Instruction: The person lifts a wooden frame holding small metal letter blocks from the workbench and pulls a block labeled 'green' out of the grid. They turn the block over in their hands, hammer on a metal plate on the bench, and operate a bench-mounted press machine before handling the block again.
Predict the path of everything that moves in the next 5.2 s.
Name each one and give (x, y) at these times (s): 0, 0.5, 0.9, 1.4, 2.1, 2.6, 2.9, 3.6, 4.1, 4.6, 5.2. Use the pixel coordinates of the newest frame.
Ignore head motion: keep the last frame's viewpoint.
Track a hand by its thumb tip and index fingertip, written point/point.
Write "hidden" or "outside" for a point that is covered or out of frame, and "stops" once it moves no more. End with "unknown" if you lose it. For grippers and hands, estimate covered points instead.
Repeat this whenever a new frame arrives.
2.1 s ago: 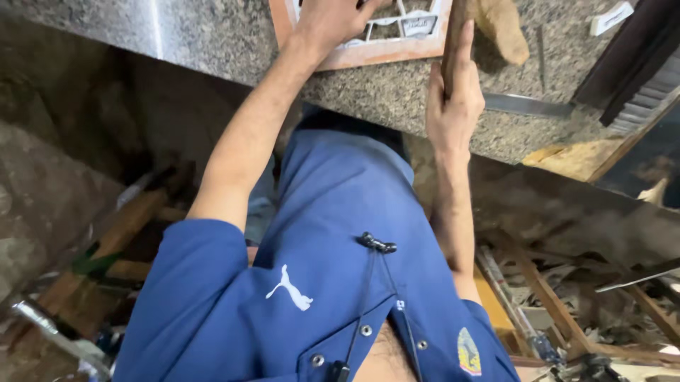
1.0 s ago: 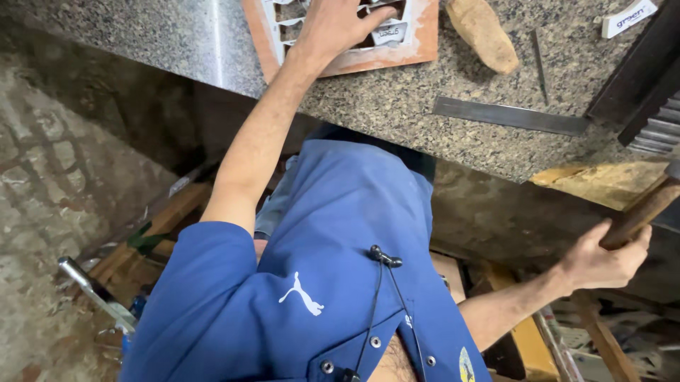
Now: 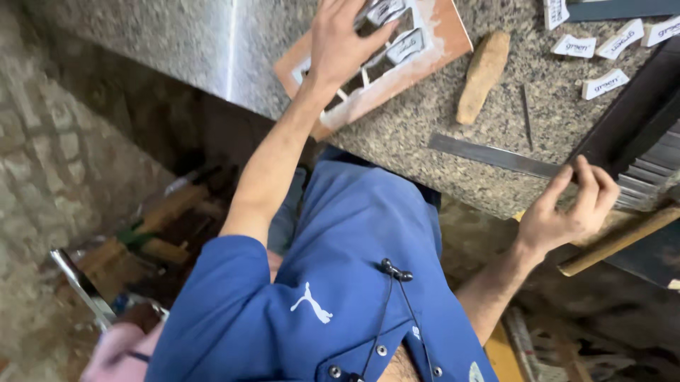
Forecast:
wooden frame with cut-out grid: (372, 53) (318, 31) (330, 48) (344, 70) (380, 115) (383, 123) (386, 133) (384, 138) (384, 140) (383, 138) (372, 129)
metal-edged block labeled 'green': hidden outside outside (384, 8) (420, 100) (419, 119) (421, 129) (420, 136) (420, 138) (420, 134) (410, 102)
left hand: (389, 18)/outside outside outside (336, 23)/(357, 10) (388, 108)/(405, 92) (390, 127)/(407, 110) (399, 135)/(416, 118) (400, 141)/(417, 125) (398, 142)/(412, 126) (397, 139)/(412, 123) (395, 109)/(401, 95)
right hand: (570, 170)/(580, 161) (483, 142)/(489, 132) (462, 139)/(468, 126) (473, 136)/(479, 124) (376, 152)/(392, 141) (398, 151)/(437, 132) (400, 162)/(437, 142) (401, 163)/(435, 151) (400, 167)/(434, 153) (398, 162)/(431, 145) (403, 150)/(438, 131)

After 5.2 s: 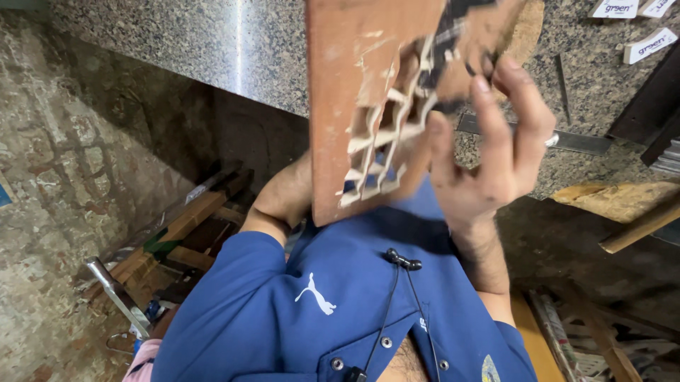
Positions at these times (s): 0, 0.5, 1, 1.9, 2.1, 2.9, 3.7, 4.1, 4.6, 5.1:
wooden frame with cut-out grid: (398, 95) (385, 60) (375, 35) (396, 28) (396, 28) (434, 36) stops
right hand: (438, 109)/(478, 82) (467, 85)/(474, 71) (423, 82)/(430, 66) (428, 48)/(435, 21) (431, 52)/(438, 26) (457, 64)/(468, 33) (448, 65)/(465, 35) stops

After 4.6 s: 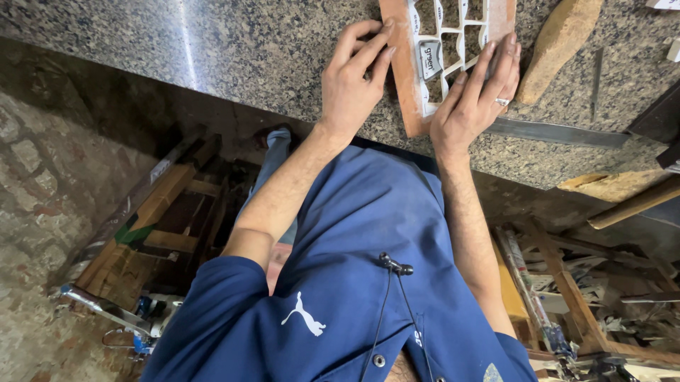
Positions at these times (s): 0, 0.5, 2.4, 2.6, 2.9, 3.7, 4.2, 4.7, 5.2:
wooden frame with cut-out grid: (452, 36) (452, 36) (466, 25) (462, 19) (450, 9) (448, 6) (570, 31) (547, 95) (544, 104)
metal-edged block labeled 'green': hidden hidden outside outside outside outside outside (594, 85) (592, 94)
right hand: (467, 73)/(493, 42) (466, 73)/(491, 42) (461, 37)/outside (437, 32)/outside (422, 19)/outside (407, 63)/outside (540, 109)/(526, 32) (546, 114)/(488, 47) (578, 166)/(595, 117)

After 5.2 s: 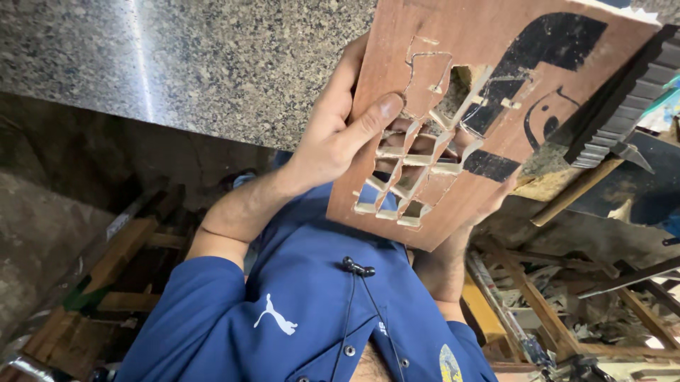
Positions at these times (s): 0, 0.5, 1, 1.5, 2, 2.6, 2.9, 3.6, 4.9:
wooden frame with cut-out grid: (467, 117) (472, 121) (503, 156) (498, 168) (492, 176) (490, 174) (492, 173) (498, 162) (435, 97)
metal-edged block labeled 'green': (495, 103) (435, 141) (419, 180) (418, 194) (414, 203) (412, 199) (414, 199) (419, 188) (384, 111)
left hand: (386, 108)/(379, 43) (325, 58)/(405, 41) (336, 166)/(369, 138) (338, 187)/(375, 155) (337, 196)/(376, 160) (337, 190)/(372, 151) (338, 189)/(374, 148) (345, 178)/(377, 143) (318, 113)/(344, 104)
right hand: (501, 162)/(508, 128) (412, 208)/(473, 138) (421, 224)/(469, 178) (422, 227)/(472, 185) (422, 232)/(469, 199) (424, 228)/(467, 200) (417, 234)/(464, 194) (422, 229)/(468, 185) (423, 136)/(422, 121)

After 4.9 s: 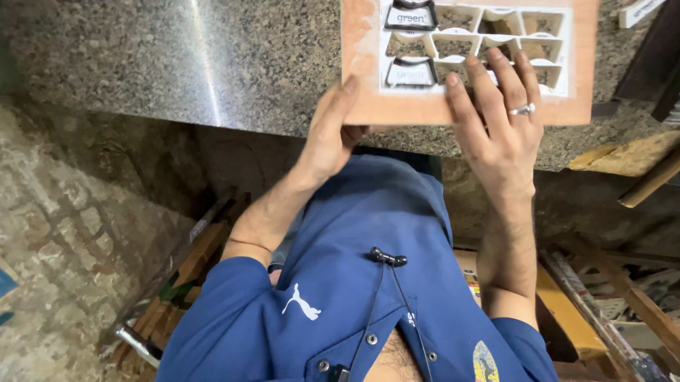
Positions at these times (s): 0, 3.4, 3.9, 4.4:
wooden frame with cut-out grid: (470, 48) outside (413, 36) (407, 54)
wooden-handled hammer: (659, 177) (484, 130) (521, 99) outside
metal-edged block labeled 'green': (411, 72) hidden hidden outside
left hand: (344, 84)/(373, 76) (331, 34)/(335, 7) (362, 82)/(358, 62) outside
right hand: (461, 96)/(456, 76) (461, 143)/(465, 140) (509, 121)/(530, 118) (469, 14)/outside

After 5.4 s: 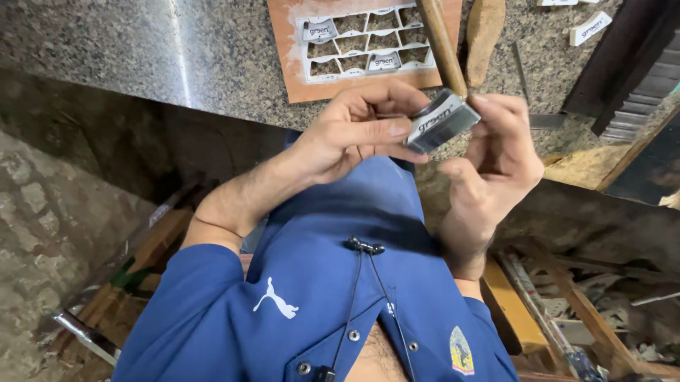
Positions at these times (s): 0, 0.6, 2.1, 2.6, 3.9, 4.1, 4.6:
metal-edged block labeled 'green': (442, 122) (501, 156) (595, 214) (576, 194) (517, 228) (512, 220) (494, 159)
left hand: (398, 125)/(423, 106) (472, 163)/(486, 131) (565, 236)/(578, 179) (540, 208)/(552, 165) (496, 222)/(517, 191) (494, 226)/(523, 181) (476, 173)/(491, 142)
right hand: (443, 150)/(476, 103) (486, 167)/(528, 126) (636, 232)/(620, 183) (612, 215)/(599, 173) (481, 242)/(541, 194) (487, 227)/(552, 184) (488, 78)/(499, 48)

